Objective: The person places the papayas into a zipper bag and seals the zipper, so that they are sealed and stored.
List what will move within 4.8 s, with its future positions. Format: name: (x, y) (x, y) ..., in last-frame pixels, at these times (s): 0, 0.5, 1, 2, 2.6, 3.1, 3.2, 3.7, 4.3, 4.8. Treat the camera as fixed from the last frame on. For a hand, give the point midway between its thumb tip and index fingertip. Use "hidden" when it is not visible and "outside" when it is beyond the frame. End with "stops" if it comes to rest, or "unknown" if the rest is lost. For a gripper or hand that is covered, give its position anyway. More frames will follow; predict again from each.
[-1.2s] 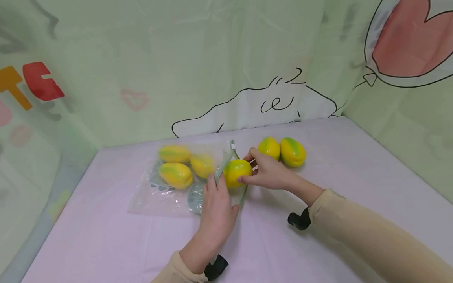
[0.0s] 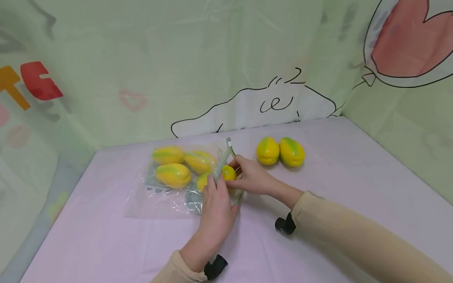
yellow-green papaya: (221, 178) (190, 190) stops
yellow-green papaya: (292, 153) (292, 153) (292, 153) (292, 153) (303, 149) (300, 140) (290, 142) (251, 168) (237, 179) (232, 178)
right hand: (237, 176) (228, 178) (265, 162) (303, 147) (317, 147) (315, 137) (305, 140) (268, 166) (250, 174) (247, 175)

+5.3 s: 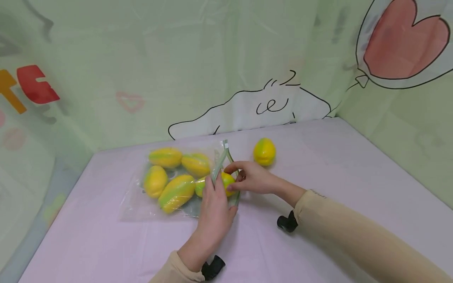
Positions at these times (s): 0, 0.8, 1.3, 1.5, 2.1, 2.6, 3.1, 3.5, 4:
yellow-green papaya: (218, 185) (192, 188) stops
yellow-green papaya: (265, 152) (265, 152) (265, 152) (265, 152) (264, 152) (265, 152) (250, 166) (237, 175) (229, 173)
left hand: (239, 189) (239, 188) (240, 188) (240, 186) (239, 185) (236, 180) (236, 179) (238, 181) (240, 184)
right hand: (236, 181) (264, 165) (289, 143) (285, 143) (276, 148) (278, 148) (267, 160) (252, 169) (240, 169)

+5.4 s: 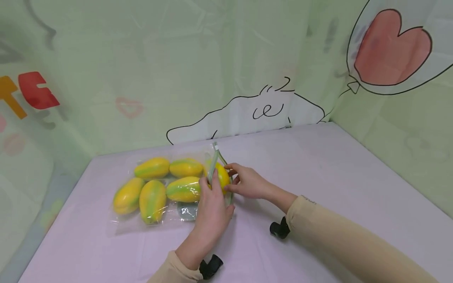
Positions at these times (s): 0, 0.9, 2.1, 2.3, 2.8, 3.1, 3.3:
yellow-green papaya: (219, 177) (199, 184) stops
right hand: (235, 177) (229, 186) (230, 183) (228, 183) (241, 171) (247, 154) (244, 150)

